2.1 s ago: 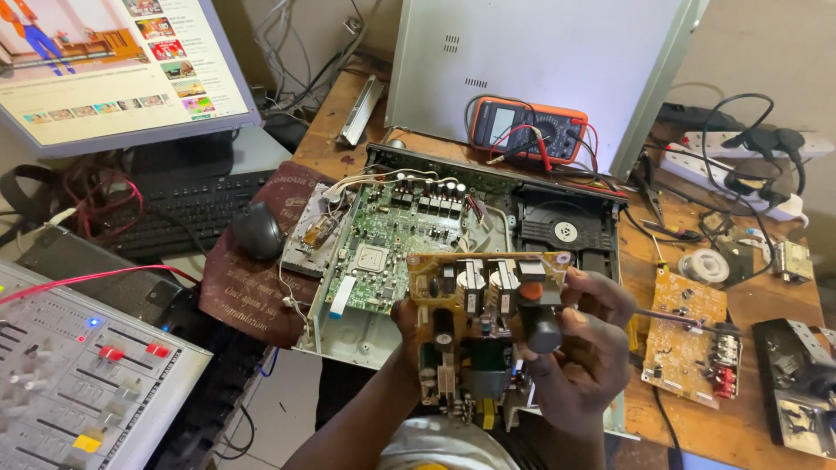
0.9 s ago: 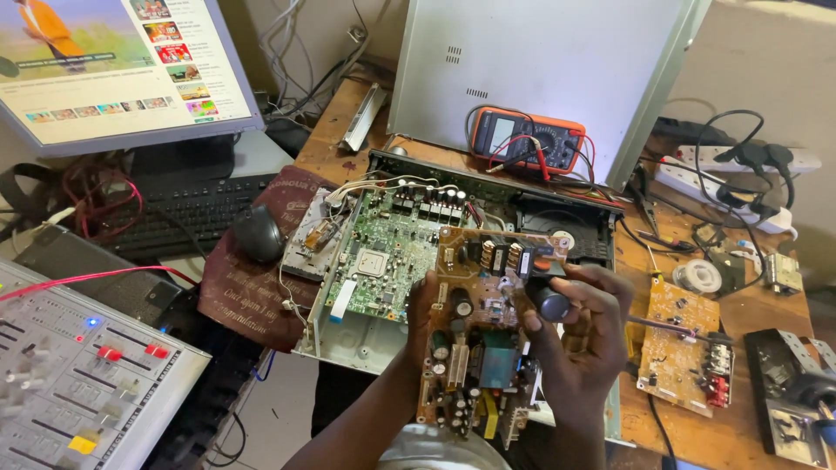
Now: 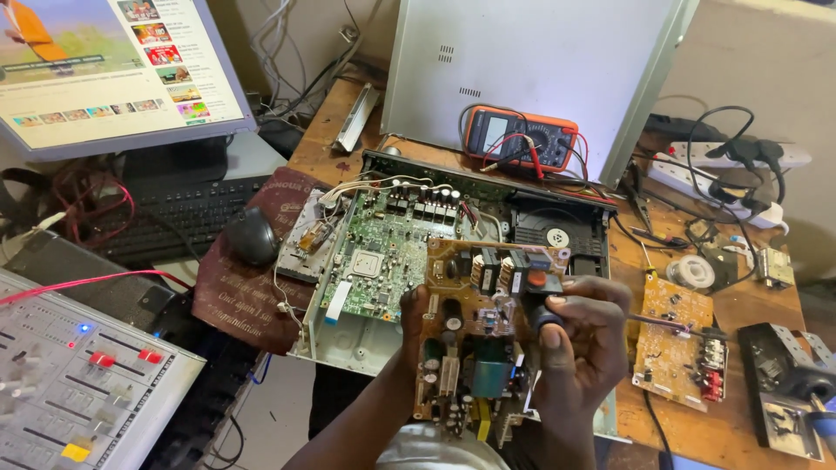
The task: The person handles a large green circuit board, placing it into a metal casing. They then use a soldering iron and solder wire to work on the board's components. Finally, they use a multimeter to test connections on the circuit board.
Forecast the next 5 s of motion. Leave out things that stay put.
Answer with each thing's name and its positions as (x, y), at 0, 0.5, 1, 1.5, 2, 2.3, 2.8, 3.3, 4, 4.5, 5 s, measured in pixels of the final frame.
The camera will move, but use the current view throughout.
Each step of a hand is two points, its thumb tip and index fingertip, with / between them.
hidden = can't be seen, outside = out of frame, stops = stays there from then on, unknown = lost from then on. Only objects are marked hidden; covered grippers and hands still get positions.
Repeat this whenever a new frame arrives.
green and brown power circuit board: (483, 339) (490, 346) (484, 343) (486, 342) (482, 353) stops
left hand: (383, 327)/(395, 269) (444, 334)/(443, 254) (448, 345)/(439, 262) (462, 318)/(445, 275) (456, 326)/(443, 289) (457, 364)/(449, 291) (453, 323)/(458, 292) (466, 323)/(470, 291) (464, 295)/(465, 282) (469, 314)/(463, 289) (455, 300)/(462, 286)
right hand: (552, 329)/(554, 309) (575, 292)/(573, 272) (570, 280)/(567, 268) (575, 283)/(567, 275) (561, 315)/(571, 287) (563, 322)/(557, 291) (562, 314)/(565, 294) (567, 312)/(568, 292) (570, 327)/(578, 298) (568, 321)/(575, 297) (574, 324)/(581, 295)

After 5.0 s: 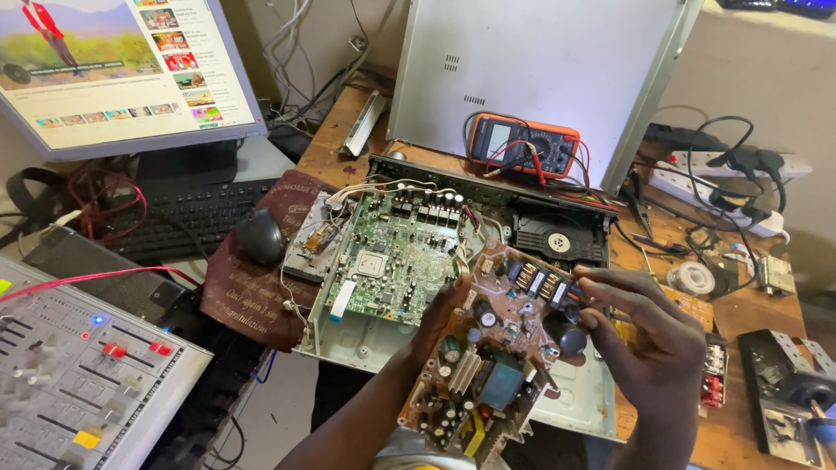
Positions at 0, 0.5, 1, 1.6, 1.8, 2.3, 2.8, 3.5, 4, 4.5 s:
green and brown power circuit board: (491, 350) (490, 344) (485, 340) (479, 334) (472, 335) (483, 337) (477, 315) (520, 277) (523, 262) (523, 264)
left hand: (461, 301)/(468, 286) (461, 261)/(557, 300) (451, 255)/(535, 281) (468, 334)/(448, 273) (460, 316)/(466, 279) (447, 274)/(516, 302) (433, 275)/(477, 250) (477, 278)/(490, 266) (491, 292)/(497, 255) (492, 298)/(505, 253)
right hand: (579, 315)/(585, 287) (580, 297)/(580, 283) (579, 281)/(570, 266) (520, 287)/(528, 257) (484, 287)/(486, 256) (500, 294)/(489, 277) (492, 351)/(535, 293) (550, 306)/(556, 285) (556, 299)/(546, 270) (565, 290)/(532, 289)

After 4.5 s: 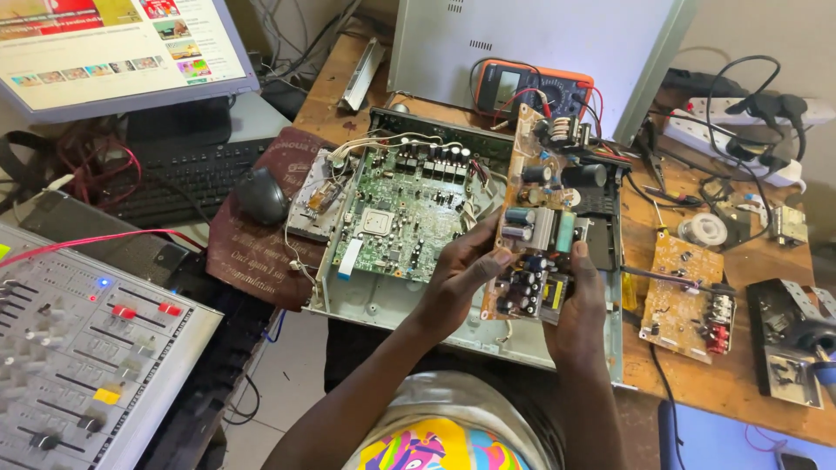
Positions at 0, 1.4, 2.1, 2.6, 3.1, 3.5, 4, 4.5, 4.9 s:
green and brown power circuit board: (538, 215) (568, 194) (558, 206) (562, 260) (556, 247) (549, 273) (549, 293) (541, 303) (543, 306)
left hand: (507, 250)/(519, 204) (545, 294)/(538, 223) (492, 226)/(504, 194) (470, 230)/(478, 221) (508, 240)/(478, 211) (495, 270)/(467, 255) (493, 285)/(468, 259) (486, 304)/(460, 262) (525, 149)/(520, 137)
right hand: (582, 240)/(546, 241) (595, 218)/(593, 210) (615, 215)/(632, 195) (635, 260)/(628, 258) (618, 256)/(630, 250) (616, 278)/(628, 275) (613, 292)/(621, 307) (605, 298)/(623, 302) (584, 143)/(589, 142)

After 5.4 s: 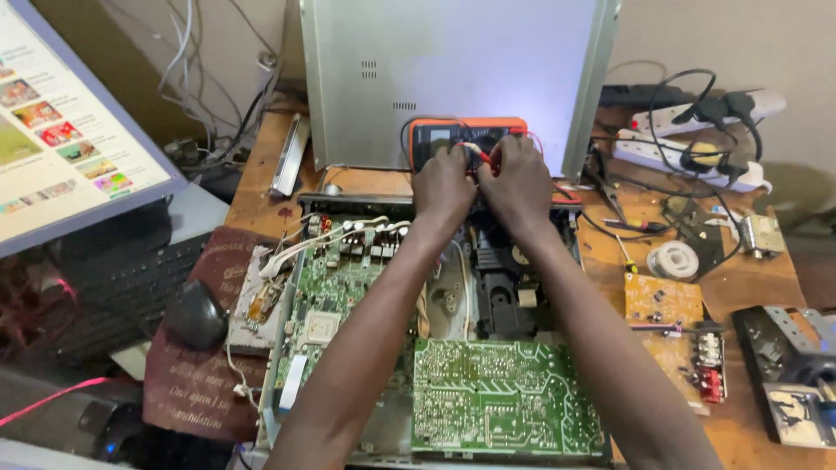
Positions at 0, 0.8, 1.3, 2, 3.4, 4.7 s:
red multimeter probe: (486, 158) (537, 141) (520, 158) (559, 233) (511, 372) (511, 369)
black multimeter probe: (462, 161) (459, 189) (455, 192) (445, 199) (437, 355) (440, 353)
left hand: (466, 177)/(461, 166) (449, 180)/(449, 171) (457, 172)/(453, 173) (446, 213)/(449, 200) (450, 355)/(453, 351) (451, 355)/(454, 351)
right hand: (486, 168)/(496, 165) (534, 131)/(533, 131) (514, 148)/(514, 148) (538, 237)/(539, 219) (487, 366)/(492, 359) (486, 365)/(492, 359)

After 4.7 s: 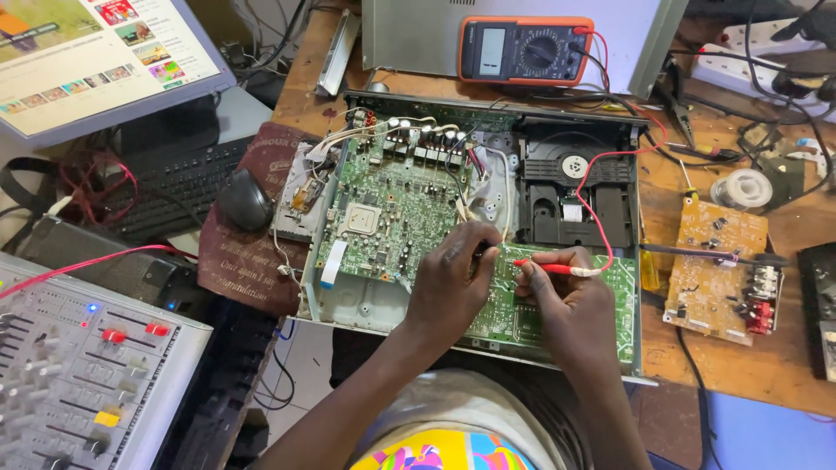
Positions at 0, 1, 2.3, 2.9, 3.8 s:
left hand: (493, 252)/(497, 246) (491, 266)/(491, 258) (491, 265)/(497, 254) (498, 269)/(503, 256) (493, 265)/(495, 256)

